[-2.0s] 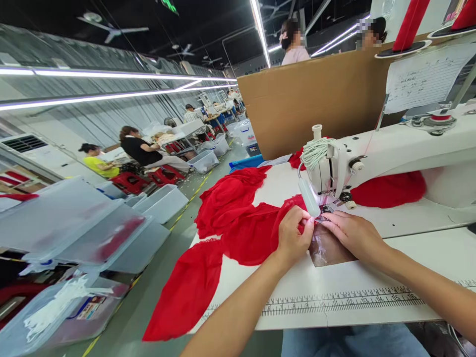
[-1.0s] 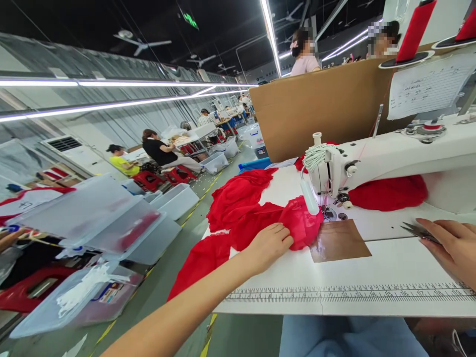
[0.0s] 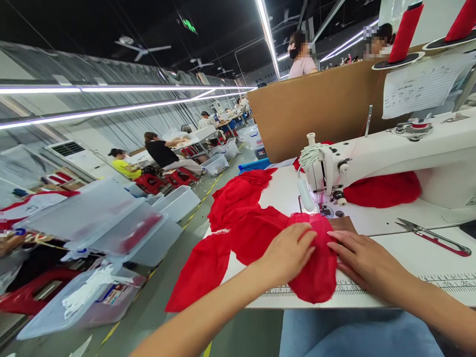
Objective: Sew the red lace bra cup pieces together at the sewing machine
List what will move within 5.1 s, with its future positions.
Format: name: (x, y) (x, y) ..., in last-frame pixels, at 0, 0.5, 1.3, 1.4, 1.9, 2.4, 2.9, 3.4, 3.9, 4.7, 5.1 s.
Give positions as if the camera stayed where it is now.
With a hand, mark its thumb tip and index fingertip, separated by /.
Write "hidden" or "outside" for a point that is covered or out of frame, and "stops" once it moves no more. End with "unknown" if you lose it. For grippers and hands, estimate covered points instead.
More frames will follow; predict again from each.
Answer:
red lace bra cup piece: (312, 260) (308, 254) (313, 255) (313, 257) (312, 255) (306, 253) (309, 254) (309, 253) (308, 248) (311, 247) (312, 244)
left hand: (313, 250)/(312, 239) (295, 217)/(293, 213) (308, 226)/(318, 228) (315, 231)/(326, 228) (313, 230)/(320, 225) (310, 231)/(324, 226) (312, 234)/(324, 226) (311, 234)/(324, 226) (310, 228)/(323, 221) (315, 235)/(326, 229) (319, 232)/(322, 234)
right hand: (336, 256)/(326, 246) (337, 259)/(325, 249) (347, 239)/(332, 244) (346, 242)/(334, 248) (344, 244)/(337, 251) unknown

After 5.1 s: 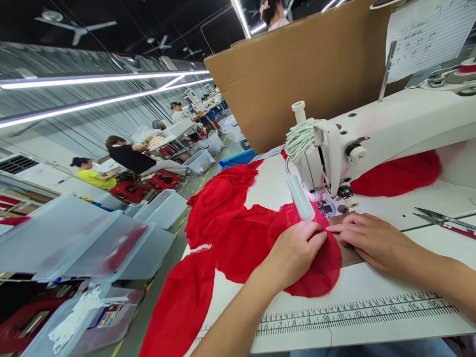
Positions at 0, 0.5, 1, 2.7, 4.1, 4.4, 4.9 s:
red lace bra cup piece: (316, 258) (314, 258) (312, 254) (306, 241) (333, 323) (336, 324) (328, 327)
left hand: (323, 238)/(326, 236) (328, 241)/(330, 235) (317, 236)/(326, 227) (301, 197)/(295, 201) (308, 266)/(306, 248) (305, 246)/(307, 248) (314, 271)/(305, 255)
right hand: (351, 239)/(344, 253) (350, 238)/(341, 248) (348, 237)/(339, 246) (353, 238)/(344, 248) (335, 276)/(318, 261) (342, 274)/(325, 261) (316, 267)/(315, 248)

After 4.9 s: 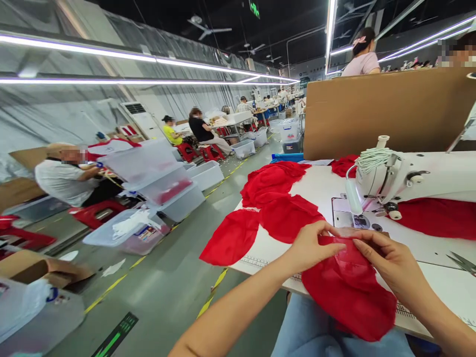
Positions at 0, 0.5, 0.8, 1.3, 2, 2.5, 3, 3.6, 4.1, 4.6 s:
red-handled thread snips: (466, 265) (466, 265) (466, 265) (466, 265) (466, 265) (457, 269) (449, 273) (385, 243) (383, 247) (383, 251)
red lace bra cup piece: (348, 286) (356, 286) (360, 285) (361, 284) (361, 282) (359, 278) (359, 278) (358, 284) (355, 281) (355, 282)
left hand: (349, 248)/(341, 240) (350, 240)/(342, 237) (345, 232)/(344, 242) (351, 233)/(352, 239) (360, 235)/(354, 238) (361, 227)/(356, 233) (361, 226)/(352, 233) (370, 239)/(362, 239) stops
right hand: (356, 241)/(350, 239) (372, 238)/(364, 234) (383, 241)/(378, 239) (375, 234)/(371, 240) (374, 234)/(370, 240) unknown

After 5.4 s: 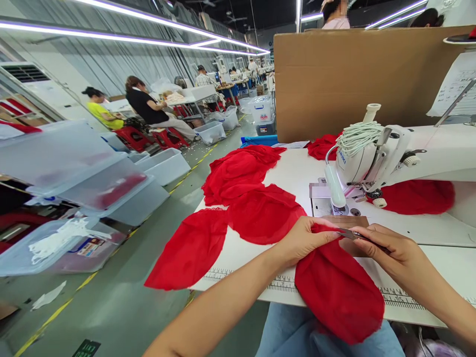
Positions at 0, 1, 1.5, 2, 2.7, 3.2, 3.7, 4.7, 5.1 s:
red lace bra cup piece: (339, 288) (341, 292) (318, 278) (289, 280) (277, 233) (261, 268) (252, 283) (242, 292) (247, 286)
left hand: (352, 234)/(346, 233) (352, 239)/(357, 239) (332, 224)/(329, 215) (274, 259)/(270, 253) (235, 226)/(242, 229) (232, 266)/(229, 253) (231, 274)/(245, 246) (232, 266)/(235, 271) (235, 254)/(242, 253)

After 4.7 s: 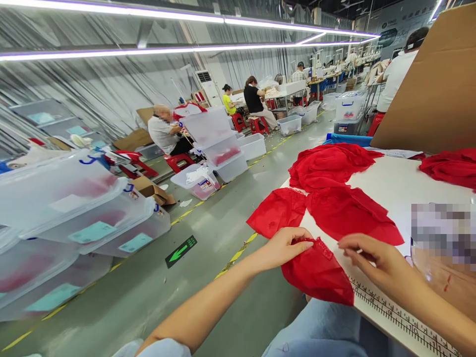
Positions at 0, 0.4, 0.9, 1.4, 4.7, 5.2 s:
red lace bra cup piece: (318, 270) (317, 268) (335, 276) (402, 323) hidden hidden
red lace bra cup piece: (353, 214) (358, 211) (373, 213) (444, 306) hidden hidden
left hand: (314, 244)/(313, 250) (313, 236)/(317, 239) (350, 244)/(356, 251) (438, 247)/(433, 264) (346, 241)/(352, 228) (315, 168)/(311, 168)
right hand: (344, 247)/(336, 250) (324, 214)/(324, 218) (383, 208)/(374, 207) outside/(433, 253) unknown

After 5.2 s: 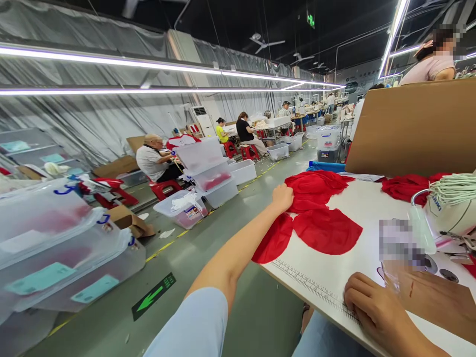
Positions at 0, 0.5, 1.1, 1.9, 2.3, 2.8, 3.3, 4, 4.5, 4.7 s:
red lace bra cup piece: (312, 187) (329, 201) (383, 308) (387, 293) (381, 294) (387, 302) (389, 310) (405, 328) (407, 333) (401, 332)
left hand: (297, 192)/(294, 193) (331, 168)/(328, 176) (373, 268)/(357, 263) (358, 253)/(347, 246) (352, 253)/(345, 247) (356, 257)/(353, 246) (361, 265)/(357, 257) (420, 289)/(398, 286) (435, 306)/(411, 299) (426, 295)/(402, 288)
right hand: (353, 294)/(351, 313) (359, 296)/(340, 271) (405, 306)/(383, 286) (439, 289)/(433, 278) (445, 349)/(420, 336) outside/(409, 350) (397, 272)/(388, 268) (431, 289)/(410, 295) (421, 278)/(408, 281) outside/(466, 307)

